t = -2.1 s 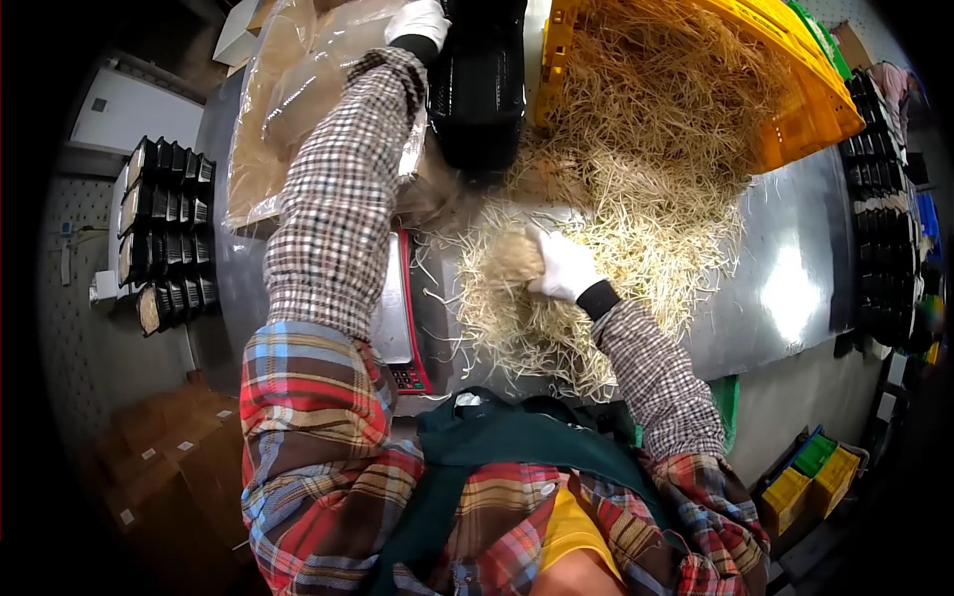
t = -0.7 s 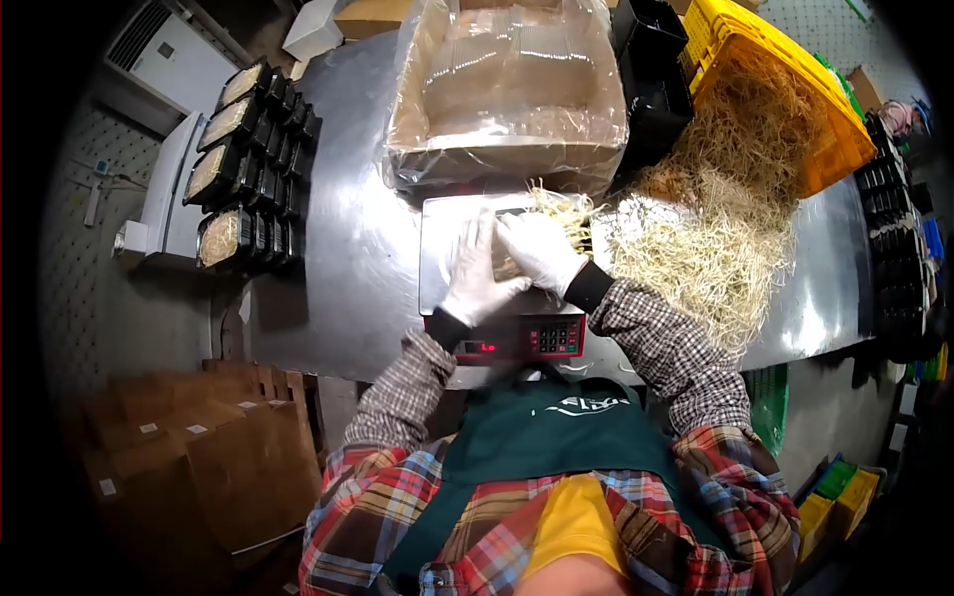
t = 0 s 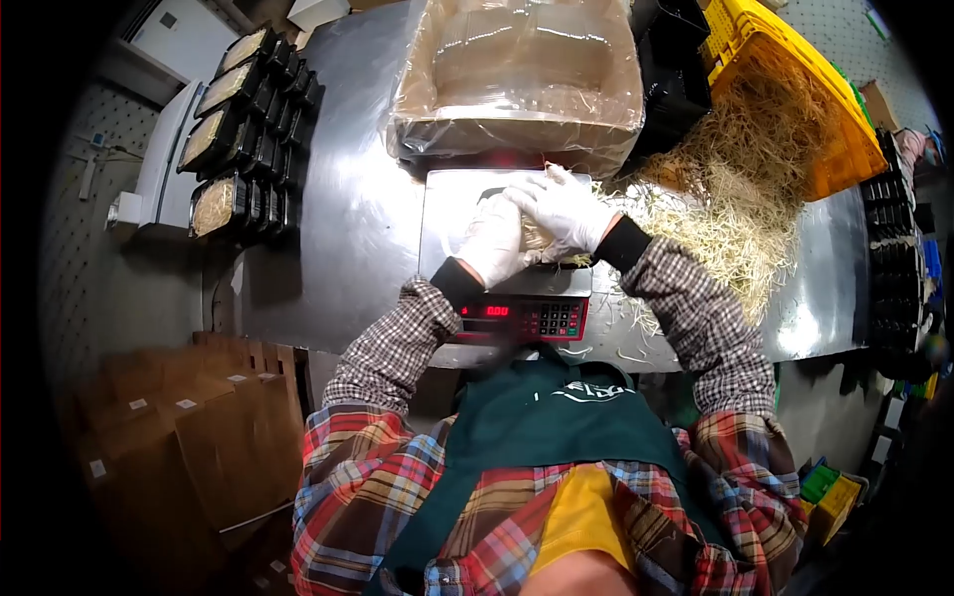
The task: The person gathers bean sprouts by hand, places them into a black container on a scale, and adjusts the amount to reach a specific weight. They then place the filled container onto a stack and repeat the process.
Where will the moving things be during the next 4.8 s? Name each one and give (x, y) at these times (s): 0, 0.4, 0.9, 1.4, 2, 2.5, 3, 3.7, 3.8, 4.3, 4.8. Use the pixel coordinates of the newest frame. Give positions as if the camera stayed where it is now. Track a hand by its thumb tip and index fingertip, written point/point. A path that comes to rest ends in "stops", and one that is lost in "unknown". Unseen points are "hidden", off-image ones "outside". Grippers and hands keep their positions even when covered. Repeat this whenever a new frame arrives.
bunch of bean sprouts: (537, 228) (550, 227) (554, 229) (536, 233) (552, 229) (548, 228) (547, 234) (554, 223) stops
left hand: (533, 251)/(522, 191) (531, 256)/(532, 181) (531, 255)/(538, 189) (457, 219)/(447, 208) (566, 255)/(565, 196) (564, 244)/(569, 203) (520, 249)/(543, 182) (559, 254)/(560, 188) (559, 253)/(559, 190) (565, 256)/(565, 191) (558, 257)/(563, 191)
right hand: (538, 232)/(513, 198) (584, 205)/(585, 203) (581, 226)/(582, 183) (600, 240)/(601, 180) (594, 228)/(595, 222) (578, 249)/(570, 219) (626, 260)/(640, 213) (583, 263)/(594, 246) (583, 263)/(599, 259) (603, 269)/(609, 237) (612, 253)/(623, 249)

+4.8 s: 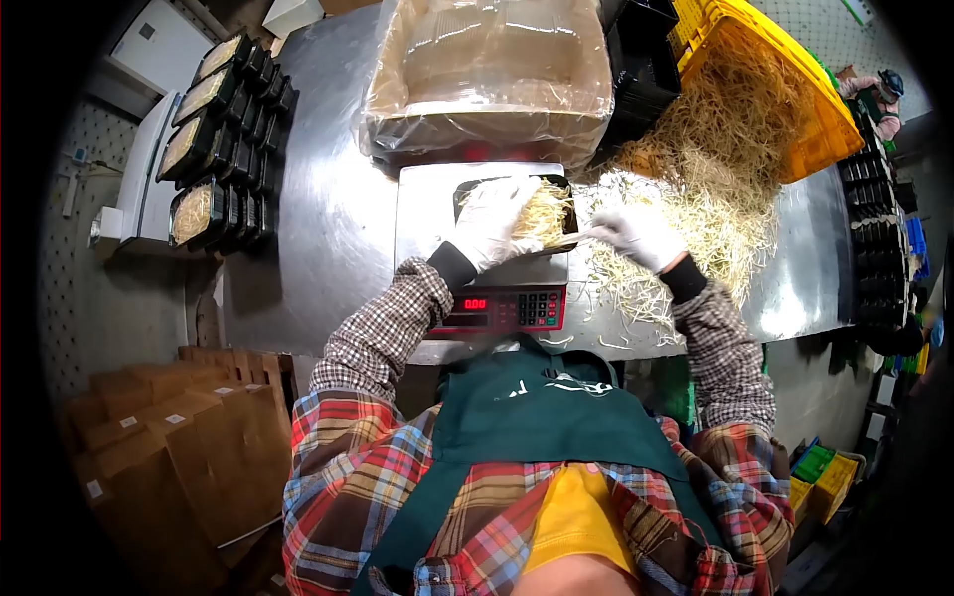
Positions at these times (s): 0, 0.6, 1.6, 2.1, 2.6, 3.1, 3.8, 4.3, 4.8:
left hand: (533, 244)/(536, 177) (478, 244)/(473, 172) (505, 240)/(515, 186) (501, 248)/(522, 185) (479, 241)/(481, 155) (469, 244)/(454, 167) (526, 219)/(519, 177) (510, 188)/(519, 140) (412, 60)/(410, 63)
right hand: (588, 235)/(598, 232) (568, 216)/(562, 177) (578, 216)/(575, 208) (561, 237)/(557, 202) (606, 234)/(613, 180) (550, 239)/(550, 166) (565, 205)/(553, 187) (656, 215)/(659, 200) (663, 263)/(662, 256)

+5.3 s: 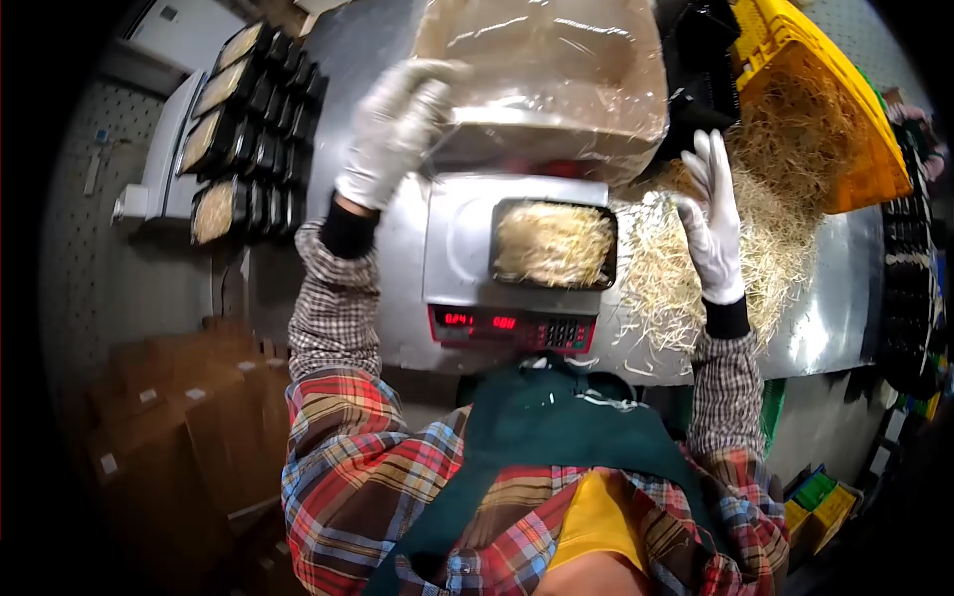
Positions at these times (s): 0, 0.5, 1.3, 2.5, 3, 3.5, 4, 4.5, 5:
black plastic tray: (555, 244) (556, 244) (557, 251) (251, 242) (210, 196) (199, 198) stops
bunch of bean sprouts: (553, 244) (559, 245) (567, 253) (247, 243) (207, 195) (194, 196) stops
left hand: (445, 89)/(459, 76) (532, 208)/(529, 170) (550, 237)/(540, 201) (207, 281)/(201, 272) (172, 235)/(179, 234) (177, 231)/(177, 250) (672, 311)/(693, 238) (740, 234)/(742, 212) (765, 224)/(771, 208)
right hand: (677, 193)/(715, 136) (597, 198)/(601, 189) (601, 237)/(616, 232) (434, 310)/(424, 258) (524, 284)/(522, 261) (660, 319)/(685, 290) (698, 306)/(722, 250) (785, 228)/(786, 193) (791, 253)/(786, 222)

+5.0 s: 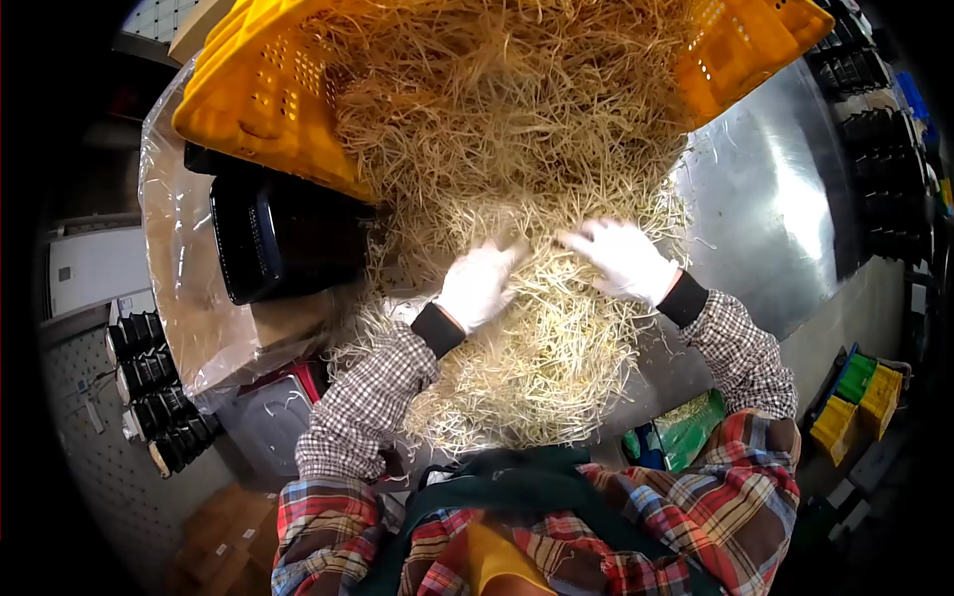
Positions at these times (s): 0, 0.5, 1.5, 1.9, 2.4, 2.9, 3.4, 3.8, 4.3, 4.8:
bunch of bean sprouts: hidden hidden (544, 317) (537, 301) (546, 342) (442, 393) (403, 401) (392, 396) (367, 383) (365, 366)
left hand: (512, 272)/(516, 237) (511, 252)/(521, 215) (497, 330)/(499, 282) (535, 320)/(530, 288) (553, 374)/(550, 349) (413, 430)/(395, 404) (406, 419)/(405, 394) (405, 413)/(407, 392) (381, 403)/(380, 382) (355, 376)/(355, 359)
right hand: (598, 273)/(562, 235) (589, 222)/(597, 161) (574, 342)/(589, 282) (553, 332)/(568, 285) (549, 387)/(578, 351) (470, 389)/(502, 329) (427, 417)/(421, 362) (409, 422)/(407, 364) (379, 403)/(375, 367) (355, 363)/(365, 317)

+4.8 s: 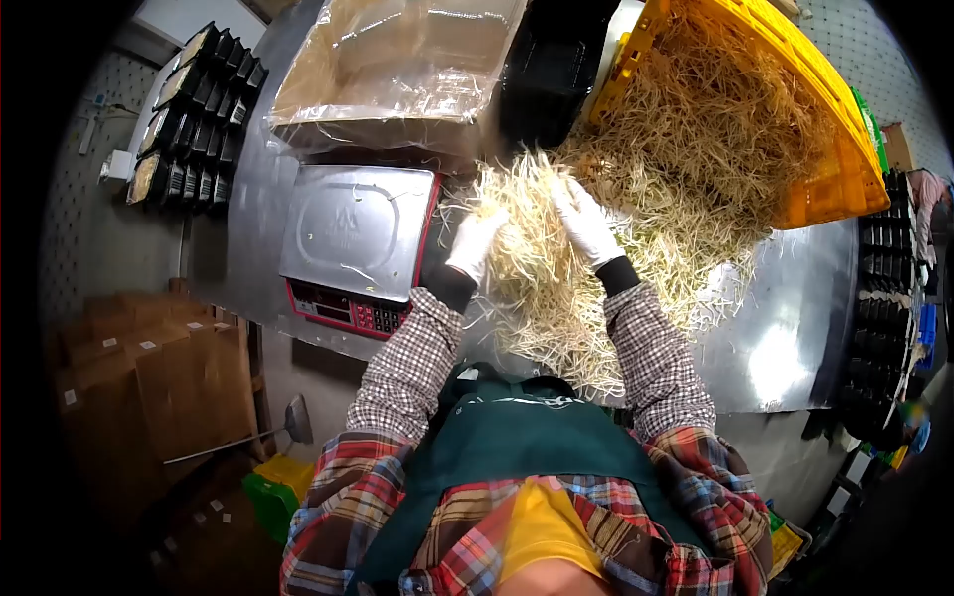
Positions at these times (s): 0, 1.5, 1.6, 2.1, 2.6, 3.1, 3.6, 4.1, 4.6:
black plastic tray: hidden hidden hidden hidden hidden (549, 67) (545, 59) (541, 19) (566, 121)
bunch of bean sprouts: (525, 212) (539, 276) (543, 291) (569, 282) (591, 271) (574, 271) (598, 260) (635, 303) (692, 267)
left hand: (502, 215)/(500, 206) (552, 326)/(549, 318) (527, 349)/(521, 317) (549, 268)/(574, 239) (578, 285)/(564, 276) (573, 308)/(555, 300) (548, 10)/(527, 1) outside (493, 85)/(512, 57)
right hand: (555, 193)/(558, 177) (544, 316)/(582, 254) (537, 348)/(565, 277) (584, 317)/(597, 257) (600, 294)/(633, 256) (566, 283)/(625, 247) (584, 290)/(635, 243) (652, 302)/(643, 294) (695, 313)/(692, 272)

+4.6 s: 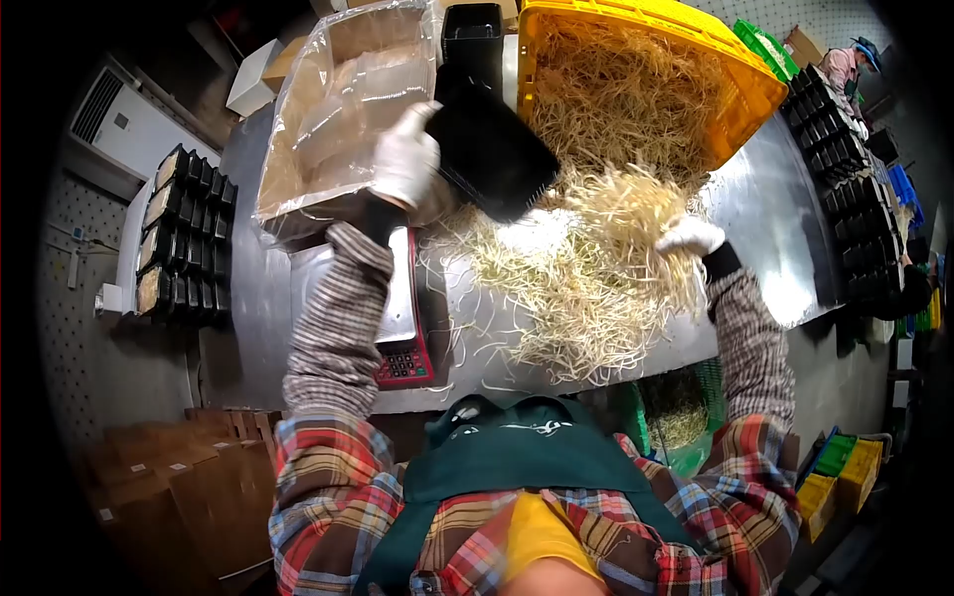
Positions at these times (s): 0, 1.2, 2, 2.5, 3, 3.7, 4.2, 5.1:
black plastic tray: (489, 145) (362, 292) (367, 289) (368, 287) (360, 288) (367, 287) (372, 286) (364, 295)
bunch of bean sprouts: (632, 216) (330, 299) (355, 293) (356, 287) (350, 291) (325, 299) (360, 287) (345, 296)
left hand: (427, 132)/(433, 109) (324, 332)/(311, 267) (352, 305)/(341, 269) (352, 308)/(345, 267) (362, 314)/(339, 263) (327, 287)/(314, 252) (366, 293)/(360, 267) (337, 291)/(326, 267)
right hand: (649, 248)/(636, 222) (340, 294)/(311, 278) (380, 274)/(385, 272) (399, 235)/(392, 225) (363, 296)/(340, 259) (396, 295)/(375, 245) (413, 230)/(428, 230) (349, 287)/(341, 268)

